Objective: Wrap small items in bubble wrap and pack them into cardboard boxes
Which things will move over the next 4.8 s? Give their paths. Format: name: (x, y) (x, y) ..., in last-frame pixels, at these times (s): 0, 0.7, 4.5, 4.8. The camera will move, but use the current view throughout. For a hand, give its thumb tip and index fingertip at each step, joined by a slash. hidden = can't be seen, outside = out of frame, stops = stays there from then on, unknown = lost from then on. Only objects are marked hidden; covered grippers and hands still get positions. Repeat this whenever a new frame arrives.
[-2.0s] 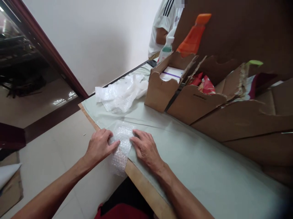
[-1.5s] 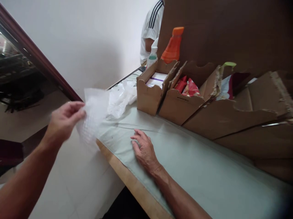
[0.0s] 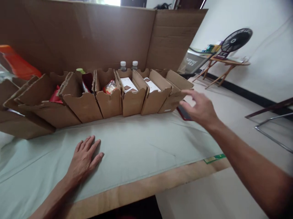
cardboard box with red and pink snack packets: (177, 91) (186, 117) (150, 113) (150, 113)
left hand: (100, 153)/(100, 142) (99, 152)/(99, 142) (120, 171)/(116, 151) (86, 206)/(100, 194)
right hand: (177, 102)/(175, 97) (192, 126)/(187, 129) unknown

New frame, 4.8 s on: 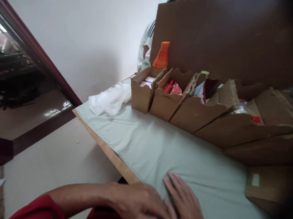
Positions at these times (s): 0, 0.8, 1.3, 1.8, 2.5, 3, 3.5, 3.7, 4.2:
clear bubble wrap strip: hidden (111, 93) (166, 176) (198, 204) (174, 179) (174, 180) (178, 185) (176, 188) (182, 178)
left hand: (161, 216)/outside (115, 97)/(112, 88) outside/(184, 209) (173, 181)/(177, 169) (118, 150)/(119, 141) (167, 177)/(169, 158) (156, 156)/(159, 148) (156, 161)/(156, 159) (164, 193)/(165, 178)

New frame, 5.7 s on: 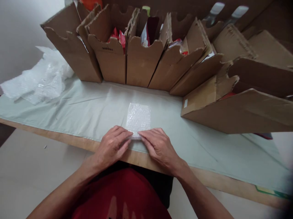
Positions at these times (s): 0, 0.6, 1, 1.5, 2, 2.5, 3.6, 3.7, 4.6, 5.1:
clear bubble wrap strip: (138, 123) (141, 127) (142, 123) (142, 148) (230, 185) hidden hidden hidden (199, 135) (202, 138)
cardboard box with red and pink snack packets: (238, 100) (238, 100) (238, 100) (238, 100) (238, 100) (261, 112) (275, 104) (275, 104) outside (251, 126)
left hand: (128, 138)/(133, 134) (132, 138)/(136, 129) (132, 124)/(131, 117) (141, 149)/(146, 137) (194, 150)/(215, 136) (248, 113)/(267, 115) (201, 119)/(204, 95) (214, 120)/(207, 92) (197, 135)/(195, 109) (189, 157)/(184, 121)
right hand: (143, 137)/(136, 135) (146, 138)/(141, 134) (146, 131)/(143, 126) (147, 158)/(150, 136) (241, 185)/(230, 177) unknown

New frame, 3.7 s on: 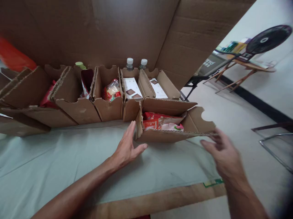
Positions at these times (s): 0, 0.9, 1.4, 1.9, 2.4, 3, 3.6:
clear bubble wrap strip: hidden (126, 171) (138, 166) (167, 153) (190, 143) hidden hidden
cardboard box with red and pink snack packets: (170, 123) (161, 174) (155, 154) (176, 144) (193, 137) (184, 97) (167, 97)
cardboard box with white chocolate-print carton: (159, 85) (159, 85) (159, 85) (159, 85) (159, 85) (159, 85) (153, 95)
left hand: (145, 144)/(136, 120) (106, 187)/(109, 156) (129, 194)/(117, 158) (136, 195)/(145, 183) (102, 171)/(106, 165) (99, 169)/(106, 165) (98, 168)/(105, 164)
right hand: (204, 137)/(212, 125) (173, 171)/(177, 160) (200, 145)/(184, 129) unknown

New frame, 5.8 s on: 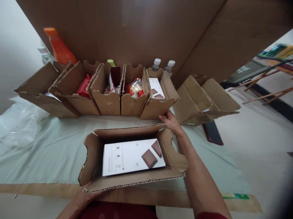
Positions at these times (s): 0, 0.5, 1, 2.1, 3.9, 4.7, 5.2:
cardboard box with white chocolate-print carton: hidden hidden (158, 139) (159, 139) (163, 113) stops
clear bubble wrap sheet: hidden hidden hidden hidden (10, 126) (82, 149) (72, 148)

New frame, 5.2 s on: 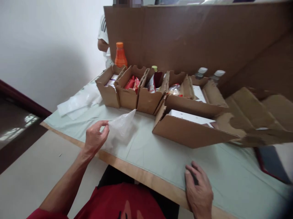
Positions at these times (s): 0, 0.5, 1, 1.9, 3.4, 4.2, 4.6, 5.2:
cardboard box with white chocolate-print carton: (195, 123) (195, 123) (195, 123) (195, 123) (179, 124) (234, 137) stops
clear bubble wrap sheet: (120, 129) (126, 153) (110, 134) (87, 94) hidden hidden hidden hidden
clear bubble wrap strip: hidden hidden hidden hidden (135, 135) (142, 129) (133, 131) (136, 148)
left hand: (106, 126)/(108, 126) (116, 148)/(119, 153) (97, 135)/(100, 136) (91, 97)/(91, 87) (160, 135)/(161, 122) (133, 139)/(136, 133) (118, 132)/(117, 133) (117, 149)/(113, 138)
right hand: (186, 172)/(185, 167) (136, 146)/(134, 147) (122, 121)/(122, 124) (124, 125)/(123, 125) (200, 148)/(208, 142) (176, 161)/(175, 154) (149, 131)/(148, 122) (146, 145)/(144, 140)

